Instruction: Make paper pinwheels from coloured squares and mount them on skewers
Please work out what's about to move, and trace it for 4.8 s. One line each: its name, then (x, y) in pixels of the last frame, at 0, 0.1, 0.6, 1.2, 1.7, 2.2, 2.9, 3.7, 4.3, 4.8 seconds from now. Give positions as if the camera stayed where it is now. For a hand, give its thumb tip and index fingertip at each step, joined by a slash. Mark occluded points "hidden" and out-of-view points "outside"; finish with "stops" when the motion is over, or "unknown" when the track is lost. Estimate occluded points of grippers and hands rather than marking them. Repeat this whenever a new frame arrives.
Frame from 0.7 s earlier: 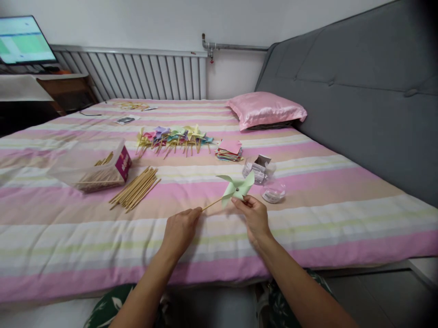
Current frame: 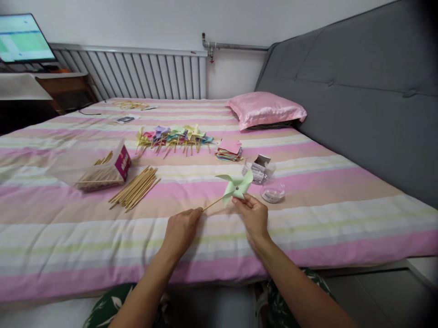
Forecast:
light green paper pinwheel on a skewer: (235, 189) (236, 189) (236, 190) (229, 188) (230, 193) (232, 193) (227, 179) (232, 184) (243, 178) (225, 169)
left hand: (199, 216)/(202, 213) (199, 216)/(202, 214) (199, 216)/(202, 215) (191, 212)/(195, 208) (190, 210)/(193, 207) (192, 210)/(195, 206) (192, 207)/(192, 205) (196, 208)/(195, 210) (214, 219)/(216, 215) (212, 218)/(215, 222)
right hand: (234, 198)/(236, 194) (234, 198)/(235, 195) (235, 198)/(236, 199) (245, 195)/(247, 184) (239, 199)/(239, 195) (240, 199)/(240, 194) (240, 197)/(238, 201) (219, 209)/(217, 204) (221, 204)/(219, 212) (213, 214)/(213, 213)

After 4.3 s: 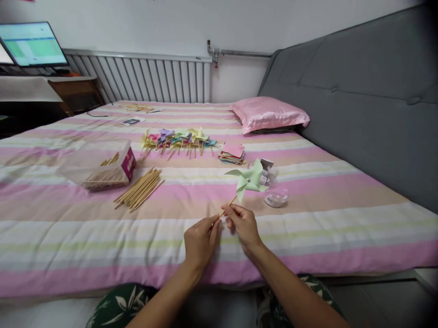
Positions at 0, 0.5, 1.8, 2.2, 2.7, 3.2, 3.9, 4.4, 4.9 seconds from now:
light green paper pinwheel on a skewer: (246, 181) (228, 172) (224, 176) (226, 171) (226, 170) (223, 122) (207, 131) (207, 134) (206, 137)
left hand: (218, 222)/(220, 217) (215, 220)/(218, 224) (190, 215)/(187, 207) (188, 215)/(189, 207) (186, 216)/(189, 209) (184, 155)/(187, 161) (190, 155)/(193, 161) stops
right hand: (225, 207)/(222, 214) (217, 216)/(216, 215) (215, 214)/(217, 215) (217, 213)/(217, 214) (216, 212)/(217, 214) (215, 153)/(216, 156) (207, 151)/(207, 151) stops

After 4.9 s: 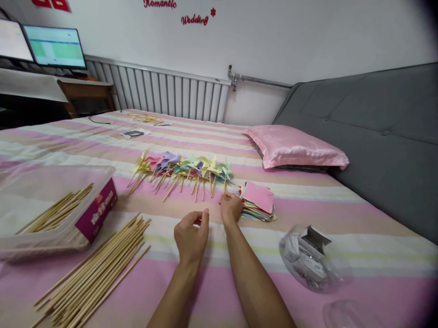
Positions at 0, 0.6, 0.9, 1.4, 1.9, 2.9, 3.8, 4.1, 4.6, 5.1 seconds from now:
pink paper square: (259, 195) (259, 195) (259, 195) (259, 195) (262, 193) (257, 191) (258, 190) (272, 182) (252, 277) outside
left hand: (207, 211)/(208, 219) (207, 211)/(208, 218) (206, 210)/(208, 217) (207, 210)/(207, 217) (208, 210)/(208, 217) (207, 209)/(208, 215) (208, 209)/(208, 216) (207, 209)/(209, 215) (206, 225)/(208, 231) outside
right hand: (225, 194)/(223, 193) (224, 194)/(225, 191) (222, 193)/(223, 187) (246, 189)/(246, 183) (246, 196)/(247, 192) (251, 198)/(254, 193) (263, 196)/(257, 196) (282, 190)/(279, 184) (282, 310)/(267, 292) outside

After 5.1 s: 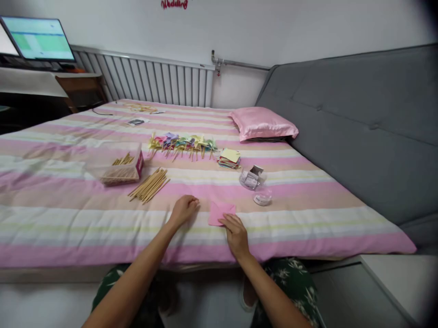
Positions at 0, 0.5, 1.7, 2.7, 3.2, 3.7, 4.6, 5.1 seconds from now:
pink paper square: (221, 213) (213, 214) (215, 208) (215, 207) (217, 214) (213, 207) (217, 210) (218, 209)
left hand: (197, 201)/(199, 202) (192, 218)/(193, 215) (215, 217)/(209, 202) (206, 204)/(201, 196) (210, 209)/(210, 210) (208, 205)/(206, 206) (214, 216)/(218, 202) (215, 215)/(214, 202)
right hand: (227, 224)/(218, 219) (219, 222)/(211, 216) (213, 213)/(220, 200) (228, 204)/(228, 193) (226, 202)/(227, 189) (223, 205)/(224, 195) (213, 215)/(217, 200) (215, 215)/(222, 200)

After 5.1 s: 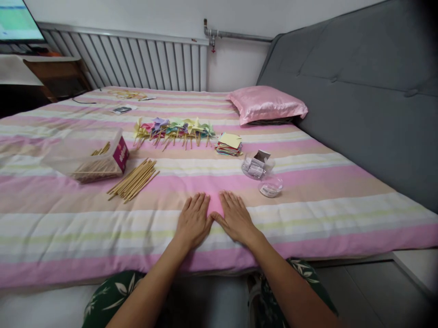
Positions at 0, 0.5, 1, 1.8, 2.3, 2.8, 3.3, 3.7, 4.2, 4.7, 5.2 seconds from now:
pink paper square: (215, 205) (213, 202) (214, 205) (216, 205) (212, 202) (205, 207) (203, 211) (202, 211) (203, 215) (205, 218) (204, 220)
left hand: (213, 213)/(210, 197) (211, 211)/(202, 195) (204, 206)/(197, 198) (205, 209)/(201, 207) (206, 204)/(203, 203) (201, 203)/(200, 208) (202, 205)/(204, 205) (202, 204)/(204, 202) (204, 207)/(207, 206) (206, 210)/(207, 213) (207, 211)/(208, 215)
right hand: (212, 213)/(220, 194) (213, 211)/(223, 193) (225, 201)/(231, 198) (231, 200)/(232, 193) (226, 197)/(228, 188) (220, 202)/(224, 198) (219, 206)/(217, 202) (220, 207)/(215, 202) (221, 215)/(215, 217) (220, 227)/(213, 227) (213, 224)/(213, 226)

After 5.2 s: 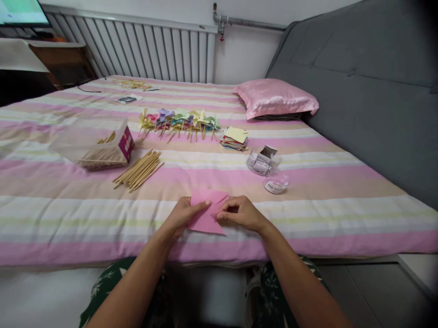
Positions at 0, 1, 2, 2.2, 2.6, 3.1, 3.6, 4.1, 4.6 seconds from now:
pink paper square: (208, 211) (209, 211) (209, 202) (212, 204) (217, 212) (215, 213) (205, 202) stops
left hand: (211, 203)/(212, 207) (214, 209)/(214, 209) (214, 203)/(213, 200) (215, 205)/(214, 204) (215, 207)/(215, 210) (217, 211)/(215, 212) (204, 197)/(205, 194) (204, 199)/(206, 195) (207, 201)/(208, 200)
right hand: (218, 216)/(217, 218) (218, 212)/(222, 217) (217, 203)/(221, 208) (219, 203)/(223, 206) (220, 208)/(220, 209) (218, 210)/(218, 212) (230, 197)/(230, 186) (220, 214)/(211, 211) (214, 213)/(211, 211)

